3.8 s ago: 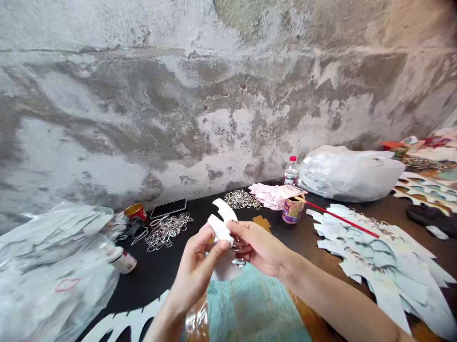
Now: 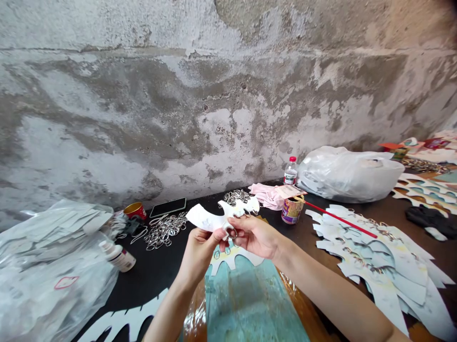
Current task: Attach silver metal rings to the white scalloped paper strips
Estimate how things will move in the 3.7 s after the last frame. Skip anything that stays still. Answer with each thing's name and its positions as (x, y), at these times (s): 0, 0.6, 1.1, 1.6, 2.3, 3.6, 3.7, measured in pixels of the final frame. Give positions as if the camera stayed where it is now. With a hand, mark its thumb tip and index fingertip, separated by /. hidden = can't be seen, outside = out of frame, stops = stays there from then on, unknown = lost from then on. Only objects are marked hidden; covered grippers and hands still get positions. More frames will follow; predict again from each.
white scalloped strip with metal rings: (227, 216) (226, 215) (222, 209) (219, 223) (225, 235) (281, 316) (267, 301)
left hand: (225, 230)/(227, 239) (228, 236)/(227, 238) (202, 230)/(210, 225) (185, 230)/(195, 228) (201, 237)/(205, 229) (272, 307)/(259, 299) (272, 306)/(259, 298)
right hand: (228, 221)/(231, 227) (228, 217)/(233, 226) (248, 197)/(220, 204) (246, 196)/(233, 191) (260, 213)/(253, 198) outside/(420, 309) (440, 314)/(405, 294)

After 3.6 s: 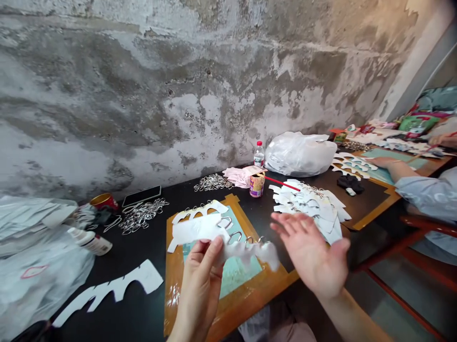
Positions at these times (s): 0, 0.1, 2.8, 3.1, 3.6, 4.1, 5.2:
white scalloped strip with metal rings: (227, 243) (218, 237) (196, 253) (197, 255) (197, 256) (202, 260) (205, 236)
right hand: (338, 236)/(296, 218) (302, 216)/(292, 212) (217, 234)/(220, 225) (216, 232)/(221, 224) (215, 236)/(216, 229) (220, 240)/(222, 243) (213, 239)/(219, 239)

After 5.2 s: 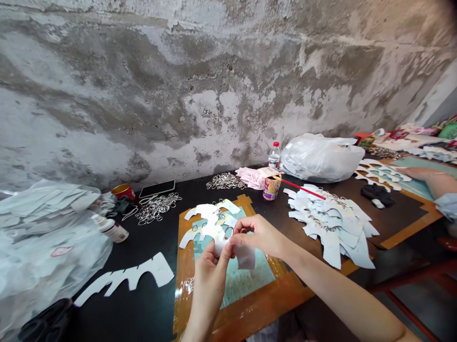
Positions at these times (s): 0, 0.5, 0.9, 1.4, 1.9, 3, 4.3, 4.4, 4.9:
white scalloped strip with metal rings: (221, 237) (228, 241) (225, 240) (230, 243) (267, 245) hidden hidden hidden hidden
white scalloped strip with metal rings and yellow glue: (214, 206) (214, 206) (214, 206) (214, 206) (214, 206) (208, 210) (210, 221) stops
left hand: (231, 243)/(232, 249) (227, 239)/(231, 239) stops
right hand: (230, 242)/(236, 242) (225, 233)/(231, 240) (228, 233)/(234, 242) (229, 243)/(237, 248) (273, 240)/(273, 243) (232, 206)/(227, 196) (223, 220)/(227, 208) (222, 222)/(225, 208) (228, 210)/(227, 203)

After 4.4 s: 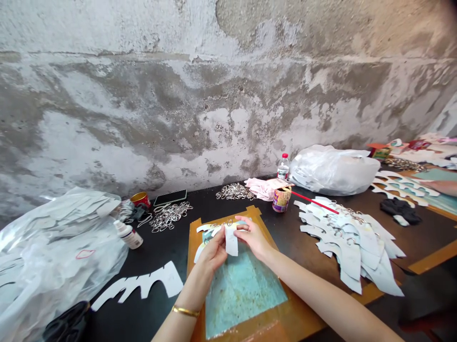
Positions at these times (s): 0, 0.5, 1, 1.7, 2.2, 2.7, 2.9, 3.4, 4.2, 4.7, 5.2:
white scalloped strip with metal rings and yellow glue: (220, 230) (219, 230) (222, 231) (221, 229) (224, 232) (228, 229) (232, 232) (244, 297) (243, 293) stops
left hand: (226, 227)/(225, 224) (231, 231)/(230, 230) (231, 234)/(230, 229) (231, 231)/(228, 226) (235, 235)/(232, 230) unknown
right hand: (232, 233)/(235, 218) (239, 220)/(237, 213) (239, 219)/(238, 210) (236, 229)/(237, 213) (236, 227)/(231, 227) (239, 224)/(237, 228) (248, 225)/(248, 232) (257, 274)/(261, 278) (259, 275)/(259, 273) (262, 280)/(263, 279) (261, 281)/(263, 283)

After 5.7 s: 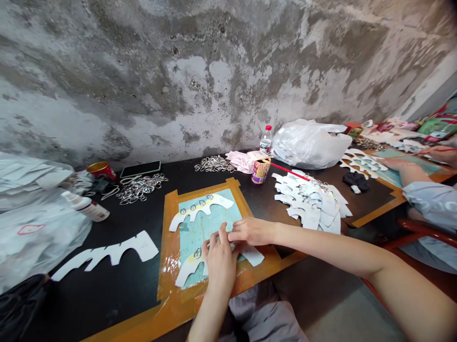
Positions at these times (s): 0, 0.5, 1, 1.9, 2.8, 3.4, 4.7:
left hand: (231, 242)/(226, 225) (238, 240)/(228, 224) (234, 241)/(231, 227) (237, 245)/(231, 236) (235, 241)/(230, 228) (234, 243)/(229, 225) (228, 236)/(241, 220)
right hand: (236, 238)/(234, 244) (235, 240)/(229, 236) (236, 241)/(233, 239) (239, 243)/(241, 246) (242, 242)/(244, 249) (240, 243)/(242, 248) (244, 246)/(240, 251)

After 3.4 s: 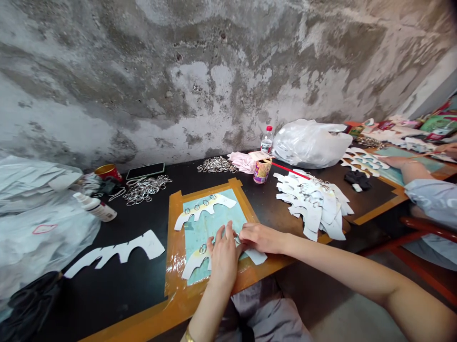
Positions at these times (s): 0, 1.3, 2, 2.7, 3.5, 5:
white scalloped strip with metal rings and yellow glue: (222, 246) (229, 249) (232, 251) (231, 250) (231, 250) (219, 251)
left hand: (238, 241)/(233, 223) (232, 235)/(244, 218) (234, 242)/(241, 239) (233, 242)/(235, 238) (233, 242)/(233, 238) (234, 259)/(238, 242)
right hand: (244, 241)/(246, 246) (247, 244)/(244, 249) (244, 246)/(243, 247) (242, 250)/(237, 246) (244, 253)/(237, 245) (239, 240)/(242, 242)

